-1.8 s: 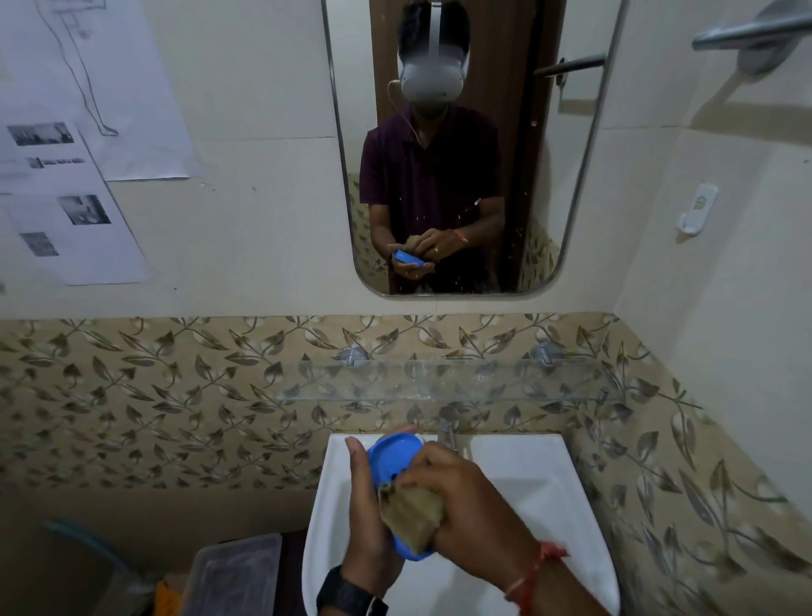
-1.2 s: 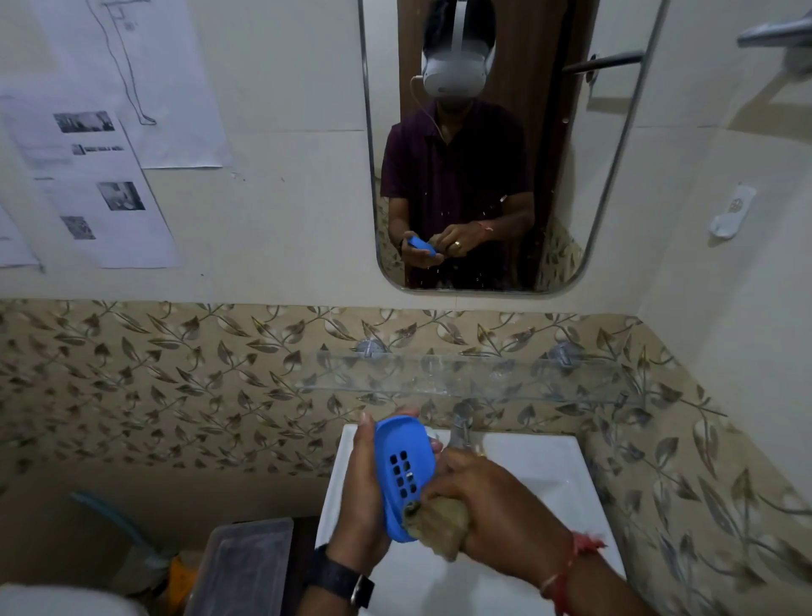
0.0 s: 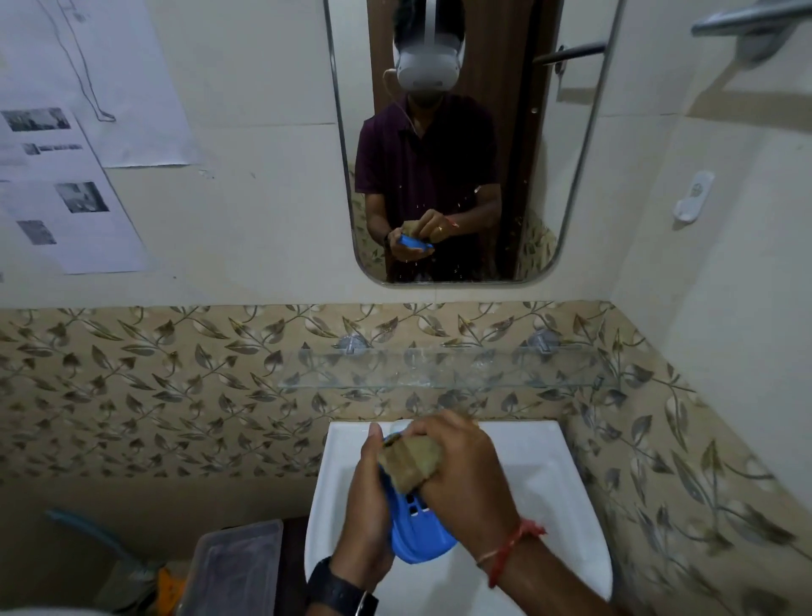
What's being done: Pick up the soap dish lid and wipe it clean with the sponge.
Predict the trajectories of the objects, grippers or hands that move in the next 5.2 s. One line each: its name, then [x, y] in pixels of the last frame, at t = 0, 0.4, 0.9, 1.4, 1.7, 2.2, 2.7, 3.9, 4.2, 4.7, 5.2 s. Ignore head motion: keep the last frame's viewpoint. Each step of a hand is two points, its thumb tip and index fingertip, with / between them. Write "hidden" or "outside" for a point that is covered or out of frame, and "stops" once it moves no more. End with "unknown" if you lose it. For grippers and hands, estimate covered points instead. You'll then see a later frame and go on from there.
blue slotted soap dish lid: [415, 504] [411, 496] [417, 494] [414, 469] [418, 489] [415, 490] [421, 491] [395, 480] [416, 498] [422, 491] [413, 489]
olive-brown sponge cloth: [410, 462] [411, 450] [414, 452] [409, 466] [426, 445] [416, 443] [418, 443] [413, 534] [418, 449] [423, 443] [412, 445]
left hand: [379, 426]/[426, 435] [371, 422]/[415, 430] [386, 417]/[426, 431] [387, 396]/[432, 414] [391, 414]/[433, 432] [392, 416]/[433, 433] [387, 416]/[434, 435] [366, 410]/[416, 426] [387, 412]/[434, 435] [395, 408]/[439, 429] [387, 409]/[431, 431]
right hand: [413, 463]/[401, 443] [413, 448]/[406, 435] [423, 459]/[409, 438] [409, 479]/[396, 460] [437, 451]/[430, 439] [422, 440]/[420, 437] [427, 439]/[418, 429] [408, 527]/[396, 511] [426, 452]/[412, 428] [428, 445]/[414, 421] [414, 448]/[407, 430]

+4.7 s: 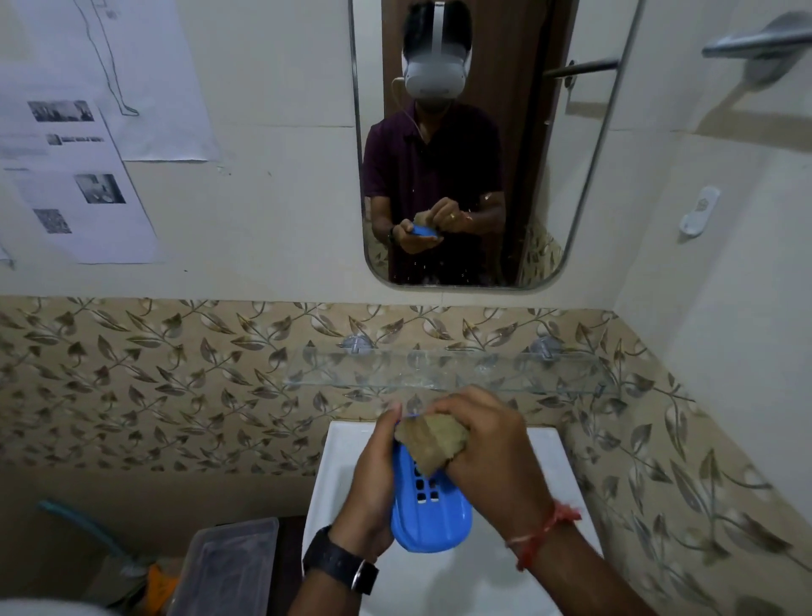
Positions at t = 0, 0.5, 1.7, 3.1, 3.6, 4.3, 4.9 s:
blue slotted soap dish lid: [428, 488] [418, 486] [409, 487] [419, 484] [411, 489] [445, 448] [435, 454]
olive-brown sponge cloth: [431, 441] [421, 442] [438, 515] [443, 534] [442, 543] [509, 462] [466, 454]
left hand: [403, 406]/[445, 428] [395, 406]/[437, 430] [376, 419]/[423, 429] [399, 411]/[442, 427] [393, 420]/[439, 434] [408, 435]/[415, 456] [424, 445]/[422, 473]
right hand: [435, 443]/[423, 418] [422, 445]/[416, 427] [440, 516]/[434, 504] [440, 532]/[434, 517] [432, 532]/[421, 515] [505, 470]/[510, 430] [492, 469]/[463, 414]

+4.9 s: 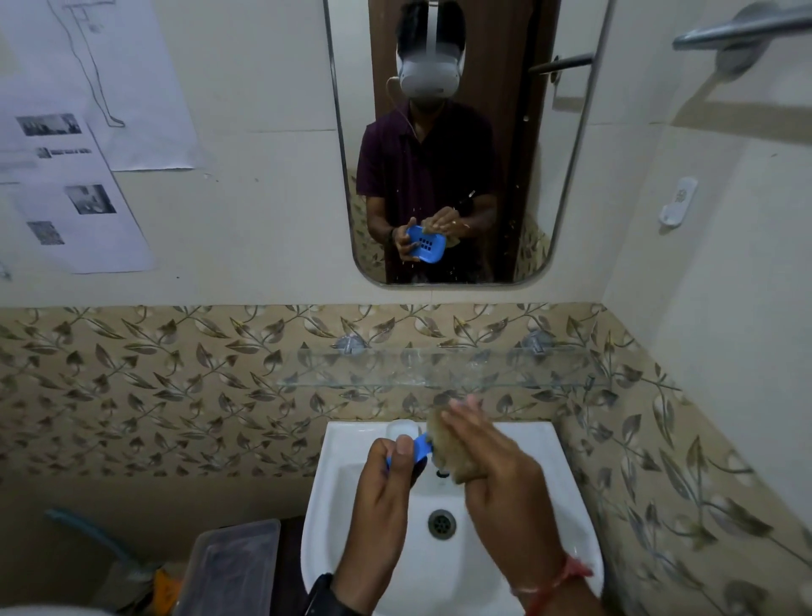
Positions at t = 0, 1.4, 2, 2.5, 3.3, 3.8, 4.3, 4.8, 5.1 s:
blue slotted soap dish lid: [420, 448] [428, 444] [463, 413] [426, 455] [422, 437] [415, 432] [413, 445] [405, 445] [414, 440]
olive-brown sponge cloth: [450, 447] [475, 443] [438, 469] [479, 445] [447, 490] [430, 487] [435, 465] [450, 430] [403, 511]
left hand: [407, 440]/[410, 467] [398, 438]/[415, 458] [401, 439]/[424, 436] [365, 439]/[409, 438] [374, 437]/[400, 452] [365, 436]/[397, 427] [357, 439]/[399, 444] [346, 439]/[388, 442] [360, 437]/[397, 440]
right hand: [476, 461]/[447, 408] [500, 460]/[469, 409] [447, 476]/[411, 430] [479, 441]/[467, 403] [446, 455]/[435, 454] [449, 509]/[430, 460] [445, 475]/[428, 451] [458, 442]/[446, 420] [417, 524]/[393, 498]

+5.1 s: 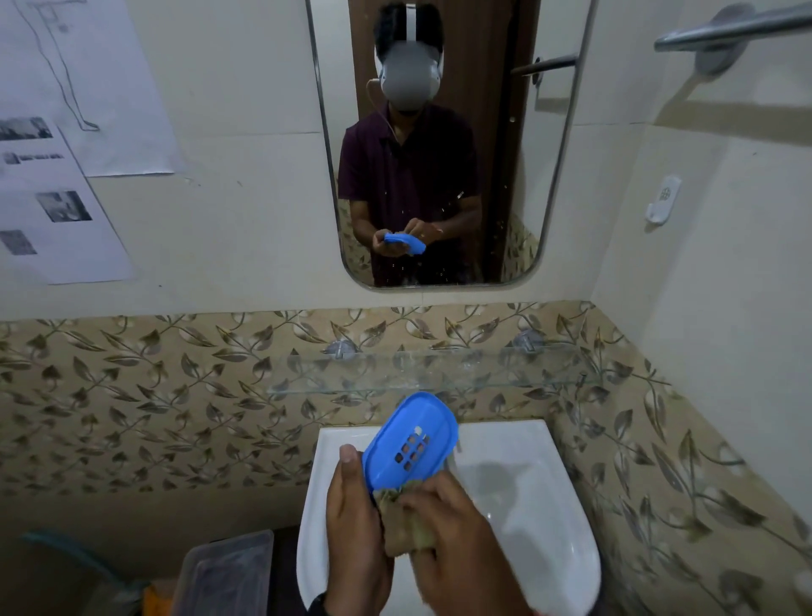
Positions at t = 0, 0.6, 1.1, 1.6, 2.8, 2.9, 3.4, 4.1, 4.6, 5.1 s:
blue slotted soap dish lid: [411, 446] [412, 456] [412, 460] [417, 459] [415, 465] [400, 472] [413, 443] [402, 467] [399, 456] [424, 461]
olive-brown sponge cloth: [403, 519] [451, 462] [457, 456] [451, 418] [445, 404] [409, 444] [372, 503] [439, 490] [410, 530] [473, 486]
left hand: [356, 445]/[394, 446] [359, 452]/[389, 446] [364, 451]/[400, 450] [368, 447]/[407, 445] [346, 443]/[376, 473] [348, 442]/[386, 463] [347, 447]/[373, 466] [339, 447]/[373, 472] [331, 445]/[371, 453] [360, 449]/[408, 450]
right hand: [418, 533]/[392, 506] [470, 465]/[446, 458] [476, 465]/[448, 453] [469, 422]/[445, 403] [455, 398]/[438, 392] [422, 437]/[403, 437] [393, 505]/[359, 481] [455, 492]/[424, 481] [427, 539]/[393, 508] [451, 440]/[454, 445]

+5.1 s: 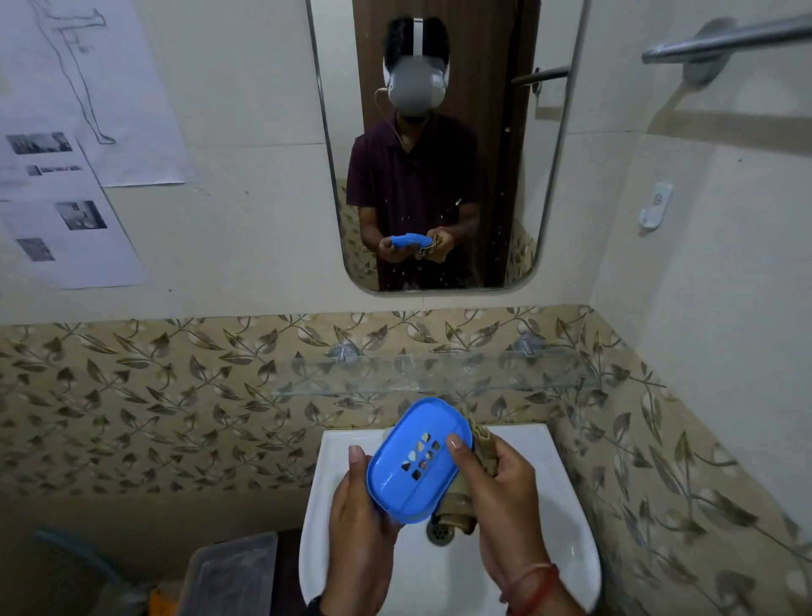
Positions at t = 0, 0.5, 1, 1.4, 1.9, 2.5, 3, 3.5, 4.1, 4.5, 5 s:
blue slotted soap dish lid: [420, 458] [404, 471] [396, 455] [374, 463] [363, 455] [382, 465] [383, 480] [406, 505] [398, 494] [395, 491] [398, 486]
olive-brown sponge cloth: [467, 483] [464, 505] [417, 515] [437, 512] [399, 564] [404, 541] [482, 485] [432, 488] [399, 483] [404, 449] [414, 448]
left hand: [358, 446]/[405, 449] [381, 423]/[399, 433] [378, 427]/[387, 422] [338, 432]/[355, 437] [316, 433]/[339, 427] [352, 449]/[360, 447] [352, 442]/[379, 431] [418, 441]/[435, 457] [362, 434]/[419, 433] [365, 428]/[417, 432] [360, 426]/[410, 423]
right hand: [446, 438]/[449, 444] [432, 461]/[441, 481] [423, 525]/[401, 497] [436, 513]/[417, 485] [407, 566]/[380, 526] [408, 546]/[382, 520] [496, 456]/[488, 438] [414, 478]/[407, 447] [403, 498]/[379, 466] [422, 467]/[395, 426] [437, 463]/[405, 428]

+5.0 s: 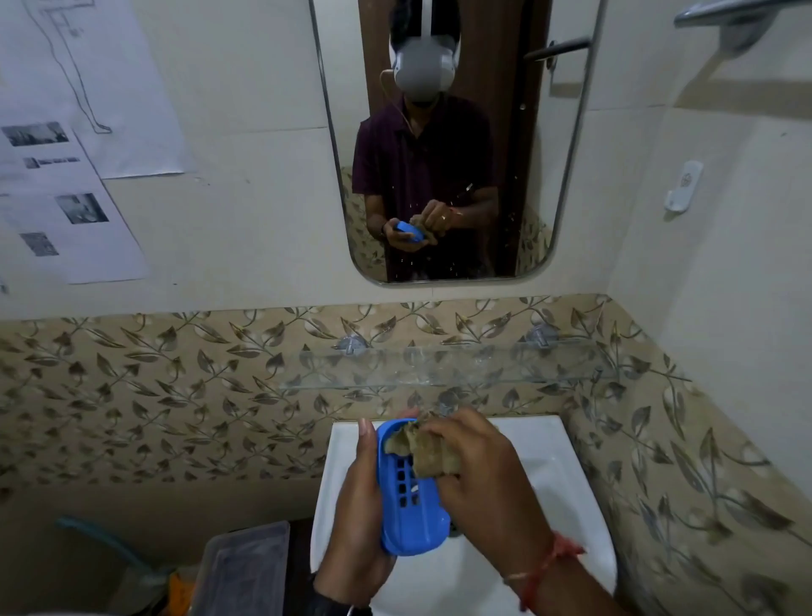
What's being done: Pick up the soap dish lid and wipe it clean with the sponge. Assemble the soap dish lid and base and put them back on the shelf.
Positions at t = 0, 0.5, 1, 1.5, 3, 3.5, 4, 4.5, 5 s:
blue slotted soap dish lid: [409, 486] [413, 492] [429, 514] [386, 508] [394, 516] [370, 520] [341, 525] [392, 527] [432, 523]
olive-brown sponge cloth: [425, 448] [415, 459] [431, 480] [522, 521] [528, 429] [536, 437] stops
white soap dish base: hidden hidden [411, 434] [411, 434] [411, 434] [409, 435] [424, 519] [443, 549] [450, 531]
left hand: [368, 425]/[421, 420] [374, 418]/[423, 417] [402, 439]/[446, 445] [345, 452]/[391, 446] [357, 455]/[402, 460] unknown
right hand: [449, 464]/[416, 428] [434, 477]/[399, 433] [448, 500]/[412, 457] [527, 500]/[521, 498] [524, 434]/[530, 427] [414, 496]/[412, 452] [402, 538]/[420, 527] [443, 589]/[454, 510] [451, 509]/[465, 463]

